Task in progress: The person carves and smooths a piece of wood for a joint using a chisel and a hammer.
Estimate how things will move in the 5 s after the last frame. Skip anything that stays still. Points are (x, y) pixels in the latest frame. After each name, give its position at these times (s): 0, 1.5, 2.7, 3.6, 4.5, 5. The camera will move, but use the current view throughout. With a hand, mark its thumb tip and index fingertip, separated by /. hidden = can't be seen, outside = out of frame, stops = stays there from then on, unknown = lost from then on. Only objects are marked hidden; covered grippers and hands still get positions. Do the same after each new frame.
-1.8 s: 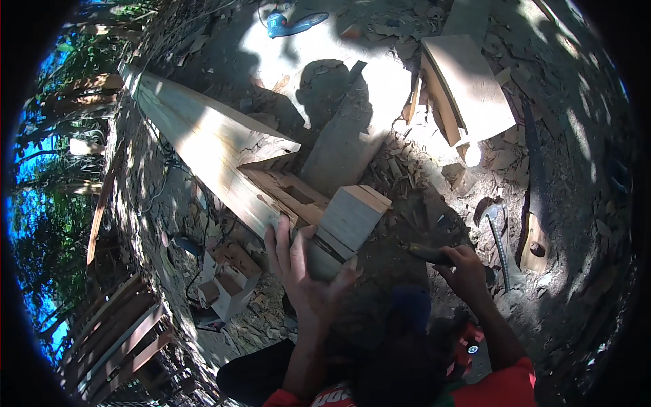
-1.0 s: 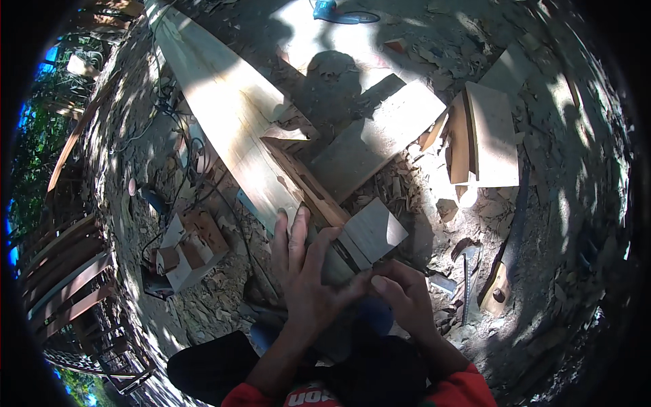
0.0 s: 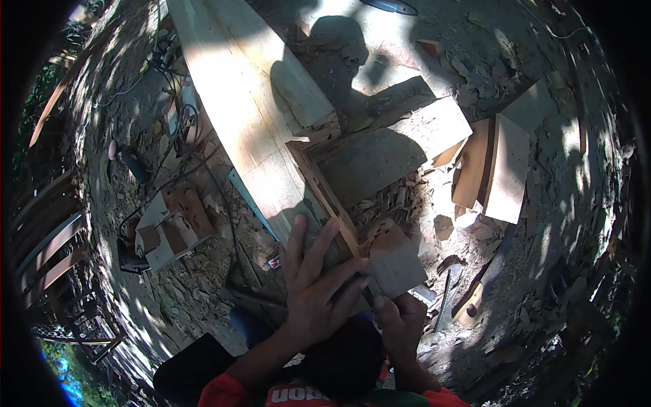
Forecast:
wide chisel with black and yellow handle: (422, 294) (422, 294) (422, 294) (422, 294) (439, 299) (455, 303)
left hand: (361, 284)/(361, 265) (364, 280)/(349, 260) (377, 304)/(373, 279) (369, 289)/(353, 255) (388, 272)/(369, 233) (385, 277)/(368, 242)
right hand: (375, 299)/(376, 304) (379, 299)/(378, 305) (393, 289)/(383, 301) (409, 243)/(400, 216) (401, 256)/(406, 244) (458, 296)/(463, 273)

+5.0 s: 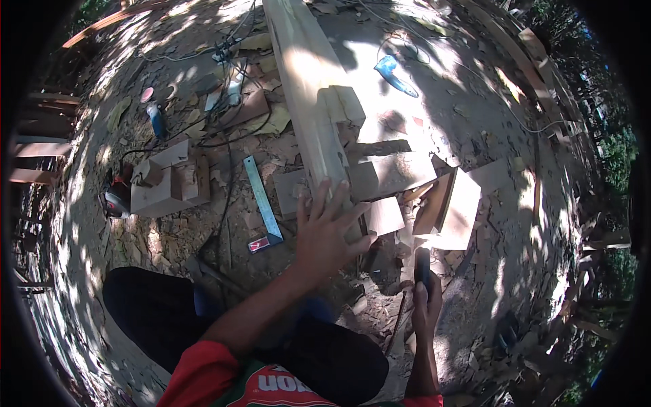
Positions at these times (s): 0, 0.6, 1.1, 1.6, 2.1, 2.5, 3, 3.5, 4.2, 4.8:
wide chisel with black and yellow handle: (422, 275) (393, 232) (394, 228) (386, 281) (361, 297) (363, 286) stops
right hand: (421, 283)/(424, 270) (407, 252)/(410, 223) (405, 247)/(410, 219) (380, 298)/(392, 282) (347, 298)/(356, 285) (359, 289)/(365, 282) (395, 271)/(401, 268) (422, 258)/(434, 259) (416, 255)/(428, 256) (417, 252)/(429, 253)

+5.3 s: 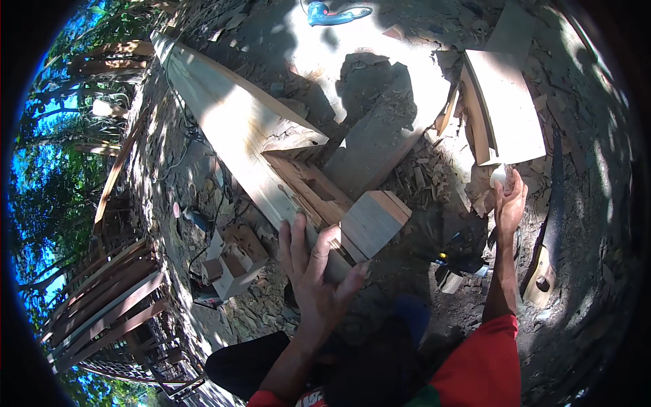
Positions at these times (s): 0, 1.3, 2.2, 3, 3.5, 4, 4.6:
wide chisel with black and yellow handle: (448, 260) (448, 260) (448, 260) (444, 257) (491, 286) (471, 293) (455, 302)
small rectangular wood block: (339, 266) (344, 261) (326, 266) (331, 262) (334, 256) (345, 249) (337, 269)
left hand: (362, 265)/(330, 231) (366, 267)/(338, 230) (358, 282)/(320, 232) (360, 271)/(328, 227) (361, 265)/(323, 224) (367, 268)/(328, 225) (362, 300)/(318, 247)
right hand: (499, 182)/(515, 171) (381, 303)/(392, 306) (419, 273)/(431, 261) (442, 267)/(452, 259) (477, 288)/(484, 274) (478, 319)/(487, 261) (435, 336)/(442, 277)

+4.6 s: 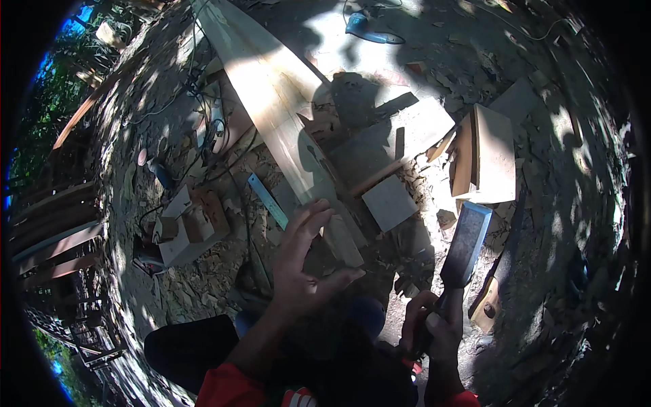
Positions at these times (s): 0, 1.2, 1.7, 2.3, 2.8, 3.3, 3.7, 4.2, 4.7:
wide chisel with black and yellow handle: (455, 282) (382, 265) (380, 263) (380, 263) (378, 252) (381, 267) (393, 268) (393, 272) (387, 268)
small rectangular wood block: (342, 242) (382, 311) (386, 315) (389, 322) (386, 312) (336, 295) (390, 310) (398, 323) (395, 329)
left hand: (358, 279)/(330, 215) (381, 349)/(380, 275) (385, 352)/(384, 280) (386, 354)/(387, 284) (384, 351)/(385, 280) (351, 337)/(323, 264) (392, 344)/(381, 277) (397, 357)/(395, 289) (392, 361)/(392, 291)
right hand: (431, 316)/(431, 269) (391, 313)/(388, 272) (394, 315)/(386, 275) (390, 309)/(386, 267) (388, 303)/(385, 257) (400, 318)/(388, 277) (408, 315)/(402, 278) (409, 320)/(403, 280) (398, 316)/(396, 274)

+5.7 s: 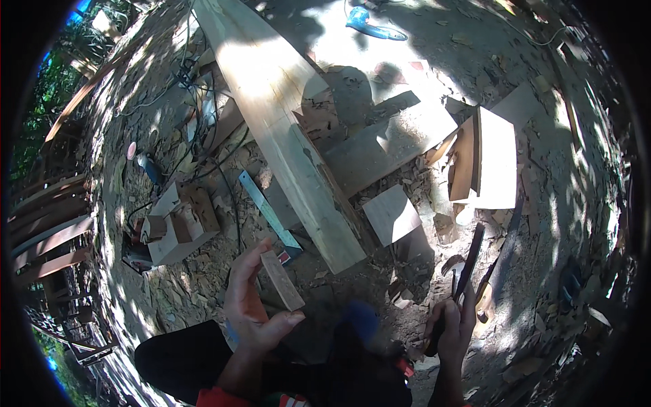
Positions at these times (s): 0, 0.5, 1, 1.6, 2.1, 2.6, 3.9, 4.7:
wide chisel with black and yellow handle: (460, 287) (429, 292) (433, 271) (423, 272) (423, 271) (424, 271) (414, 265) (412, 260)
small rectangular wood block: (283, 281) (295, 277) (326, 245) (335, 237) (334, 235) (336, 239) (343, 246) (342, 244)
left hand: (299, 318)/(252, 246) (313, 309)/(273, 249) (341, 276)/(315, 215) (348, 258)/(331, 206) (352, 255)/(335, 202) (355, 256)/(334, 203) (362, 265)/(345, 208) (359, 265)/(346, 211)
right hand: (443, 304)/(454, 274) (417, 302)/(431, 287) (425, 283)/(438, 275) (414, 284)/(427, 275) (416, 283)/(427, 275) (416, 284)/(426, 276) (435, 280)/(442, 260) (432, 274)/(441, 256)

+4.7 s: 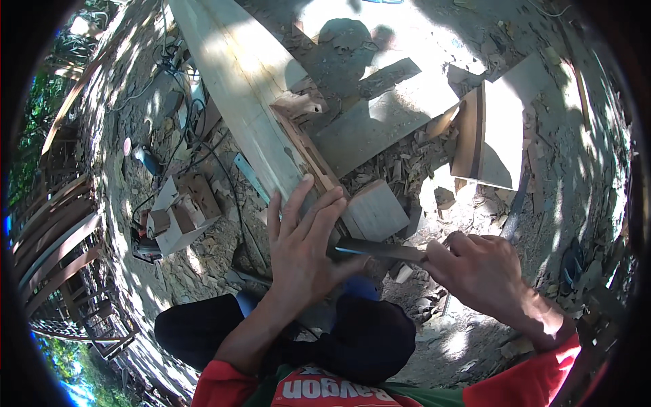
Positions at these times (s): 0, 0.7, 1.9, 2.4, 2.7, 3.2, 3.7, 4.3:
wide chisel with black and yellow handle: (409, 254) (415, 252) (396, 289) (400, 286) (398, 283) (413, 275) (416, 281) (393, 290)
small rectangular wood block: (339, 238) (340, 239) (322, 228) (320, 227) (324, 228) (325, 227) (322, 225) (309, 226)
left hand: (356, 256)/(341, 206) (357, 252)/(339, 204) (349, 238)/(325, 185) (351, 237)/(322, 181) (348, 237)/(327, 190) (347, 239)/(331, 200) (341, 235)/(329, 197) (323, 243)/(302, 203)
right hand: (428, 270)/(438, 253) (432, 262)/(439, 251) (395, 299)/(381, 300) (398, 295)/(384, 296) (394, 292)/(382, 294) (396, 300)/(396, 282) (398, 314)/(407, 284) (383, 329)/(393, 291)

